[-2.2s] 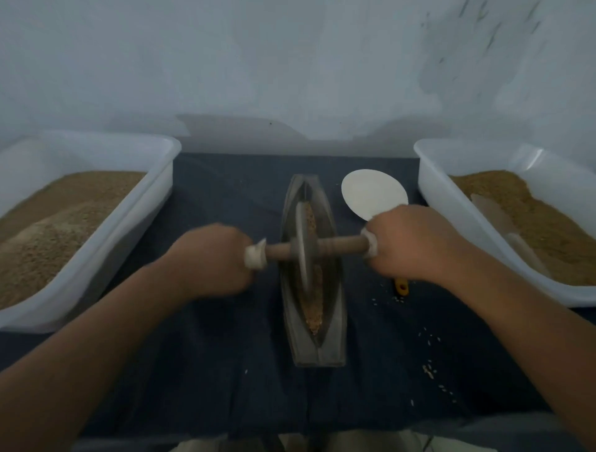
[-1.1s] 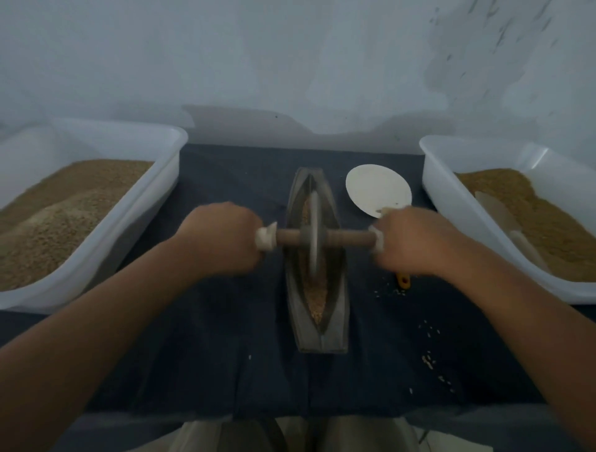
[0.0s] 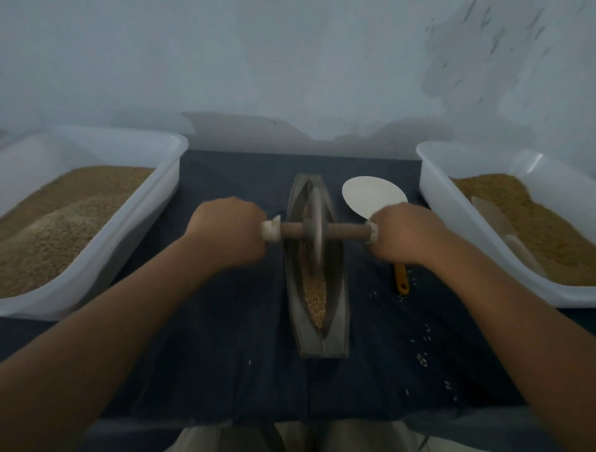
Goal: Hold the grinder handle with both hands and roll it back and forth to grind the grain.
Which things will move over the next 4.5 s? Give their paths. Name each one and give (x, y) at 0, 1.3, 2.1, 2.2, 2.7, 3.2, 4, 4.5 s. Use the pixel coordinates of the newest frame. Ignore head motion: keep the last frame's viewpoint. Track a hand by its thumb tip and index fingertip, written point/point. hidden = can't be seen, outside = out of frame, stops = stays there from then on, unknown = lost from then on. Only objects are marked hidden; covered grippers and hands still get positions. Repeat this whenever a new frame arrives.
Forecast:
metal grinding wheel with wooden handle: (317, 230) (313, 269) (314, 208) (311, 211) (312, 206) (311, 210) (316, 245) (314, 229)
left hand: (260, 237)/(246, 238) (251, 281)/(234, 283) (265, 217)/(254, 220) (265, 222)/(253, 225) (268, 217)/(256, 217) (266, 219)/(251, 221) (259, 256)/(242, 256) (263, 238)/(247, 241)
right hand: (369, 240)/(380, 246) (381, 271)/(390, 275) (361, 210)/(372, 220) (361, 213)/(371, 220) (361, 209)/(371, 215) (362, 213)/(370, 219) (373, 259)/(386, 262) (368, 232)/(377, 240)

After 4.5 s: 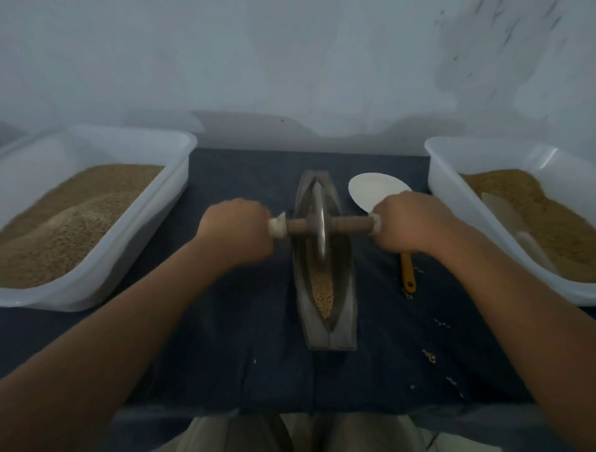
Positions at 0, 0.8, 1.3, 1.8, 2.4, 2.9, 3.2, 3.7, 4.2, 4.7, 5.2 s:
metal grinding wheel with wooden handle: (320, 226) (325, 255) (327, 268) (327, 253) (333, 266) (322, 246) (324, 212) (322, 230) (332, 253) (321, 255) (325, 240)
left hand: (270, 234)/(254, 237) (266, 260)/(245, 263) (259, 280)/(239, 276) (265, 261)/(248, 259) (262, 274)/(247, 269) (270, 249)/(250, 255) (277, 212)/(261, 217) (272, 239)/(254, 242) (269, 259)/(249, 258) (260, 274)/(245, 274) (264, 259)/(252, 255)
right hand: (375, 228)/(384, 236) (381, 264)/(400, 271) (396, 286)/(395, 286) (390, 279)/(399, 282) (398, 298)/(403, 299) (386, 263)/(396, 266) (370, 219)/(382, 226) (377, 239)/(388, 244) (390, 279)/(400, 279) (390, 271)/(402, 270) (383, 259)/(394, 260)

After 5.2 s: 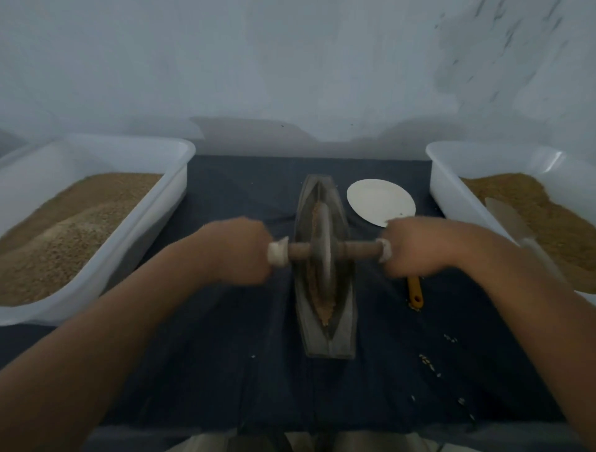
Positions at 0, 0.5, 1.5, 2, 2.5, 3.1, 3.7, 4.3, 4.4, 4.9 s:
metal grinding wheel with wooden handle: (325, 250) (323, 222) (324, 202) (324, 207) (326, 220) (322, 213) (325, 210) (320, 208) (320, 221) (328, 211)
left hand: (262, 269)/(250, 266) (276, 237)/(263, 234) (284, 211)/(265, 209) (278, 216)/(264, 216) (277, 227)/(262, 225) (276, 228)/(259, 226) (280, 219)/(263, 217) (277, 217)/(262, 218) (274, 232)/(260, 232) (277, 217)/(263, 216)
right hand: (385, 268)/(396, 269) (373, 231)/(384, 236) (365, 206)/(378, 212) (366, 213)/(380, 221) (372, 228)/(384, 235) (366, 217)/(380, 221) (366, 215)/(379, 222) (363, 212)/(376, 217) (367, 226)/(380, 232) (366, 219)/(379, 227)

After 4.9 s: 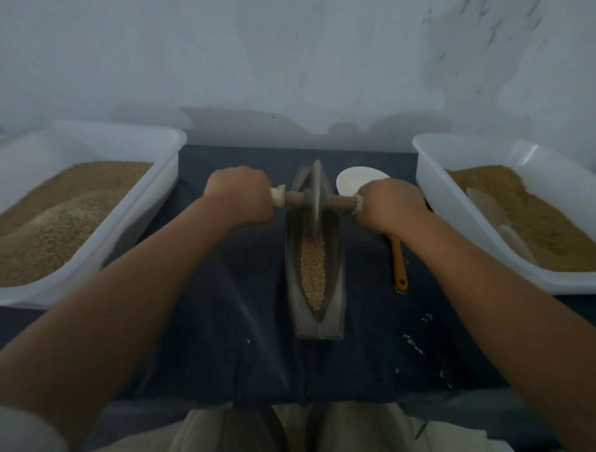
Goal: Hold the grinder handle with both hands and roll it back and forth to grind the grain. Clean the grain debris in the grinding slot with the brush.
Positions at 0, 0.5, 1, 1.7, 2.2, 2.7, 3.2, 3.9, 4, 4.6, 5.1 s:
metal grinding wheel with wooden handle: (318, 199) (306, 251) (301, 251) (291, 232) (268, 207) (268, 201) (268, 201) (275, 201) (275, 202) (273, 200) (278, 204)
orange-handled brush: (395, 243) (395, 243) (411, 225) (435, 199) (330, 192) (357, 180) (334, 218) (325, 236) (330, 222) (364, 239) (413, 239)
left hand: (269, 205)/(255, 204) (261, 257)/(239, 265) (259, 253)/(237, 272) (259, 253)/(253, 255) (252, 239)/(242, 246) (248, 235)/(241, 240) (247, 235)/(241, 240) (249, 236)/(245, 239) (248, 237)/(245, 237) (248, 236)/(245, 237) (250, 236)/(250, 233)
right hand: (354, 207)/(367, 215) (406, 177)/(395, 196) unknown

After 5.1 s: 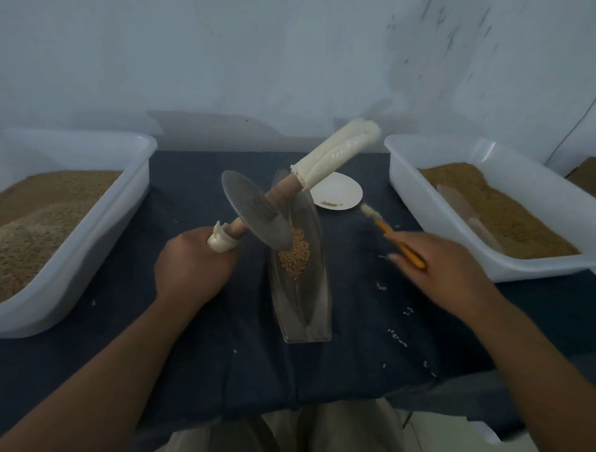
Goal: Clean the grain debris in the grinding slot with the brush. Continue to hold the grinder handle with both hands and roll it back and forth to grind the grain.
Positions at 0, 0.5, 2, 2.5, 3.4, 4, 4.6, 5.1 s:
metal grinding wheel with wooden handle: (258, 209) (288, 223) (301, 241) (295, 224) (292, 204) (293, 197) (294, 195) (298, 199)
orange-handled brush: (392, 236) (381, 248) stops
left hand: (230, 242)/(230, 239) (247, 230)/(227, 249) (242, 252)/(225, 253) (246, 236)/(232, 236) (251, 214)/(234, 215) (252, 205)/(237, 207) (259, 203)/(240, 205) (254, 205)/(237, 206)
right hand: (389, 259)/(382, 235) (342, 238)/(356, 160) (339, 249)/(356, 250) (335, 230)/(349, 233) (327, 208)/(340, 212) (326, 201)/(342, 205) (329, 200)/(343, 202) (331, 206)/(345, 210)

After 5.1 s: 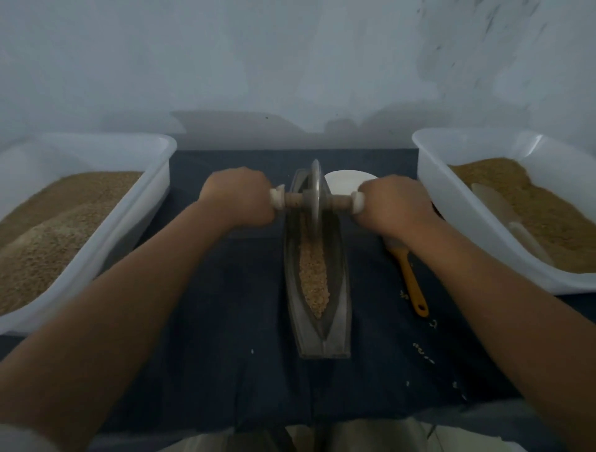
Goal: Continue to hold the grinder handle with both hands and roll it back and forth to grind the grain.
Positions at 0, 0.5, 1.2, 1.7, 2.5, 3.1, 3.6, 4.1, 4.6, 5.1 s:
metal grinding wheel with wooden handle: (317, 200) (310, 233) (313, 199) (318, 205) (313, 237) (322, 249) (313, 231) (313, 209) (310, 205) (317, 210)
left hand: (271, 207)/(254, 207) (260, 249)/(243, 250) (268, 208)/(254, 210) (270, 210)/(255, 209) (259, 248)/(243, 248) (257, 260)/(243, 258) (260, 245)/(244, 244) (270, 216)/(248, 217) stops
right hand: (352, 207)/(368, 212) (358, 237)/(376, 237) (352, 204)/(368, 211) (356, 216)/(371, 217) (364, 244)/(379, 247) (371, 262)/(389, 265) (360, 234)/(377, 239) (354, 211)/(372, 217) (351, 206)/(370, 210) (357, 212)/(372, 221)

